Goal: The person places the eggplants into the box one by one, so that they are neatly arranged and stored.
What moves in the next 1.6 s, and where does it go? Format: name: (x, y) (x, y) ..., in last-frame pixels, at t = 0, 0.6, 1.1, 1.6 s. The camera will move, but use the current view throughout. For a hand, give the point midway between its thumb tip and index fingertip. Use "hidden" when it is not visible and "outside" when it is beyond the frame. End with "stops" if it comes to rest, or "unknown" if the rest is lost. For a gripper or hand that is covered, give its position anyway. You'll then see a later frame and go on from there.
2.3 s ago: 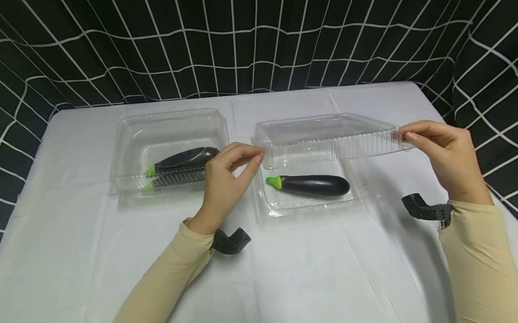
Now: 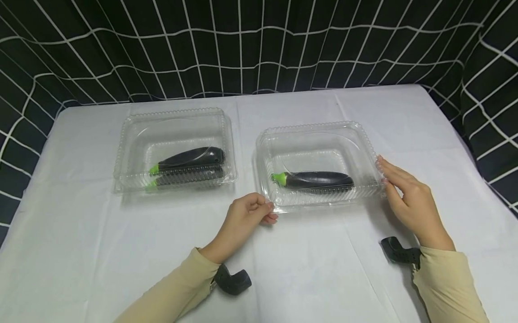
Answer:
clear plastic clamshell box: (319, 167) (317, 158) (316, 155) (316, 151)
left hand: (282, 205) (282, 196) (282, 192) (282, 186)
right hand: (380, 170) (378, 161) (376, 158) (375, 155)

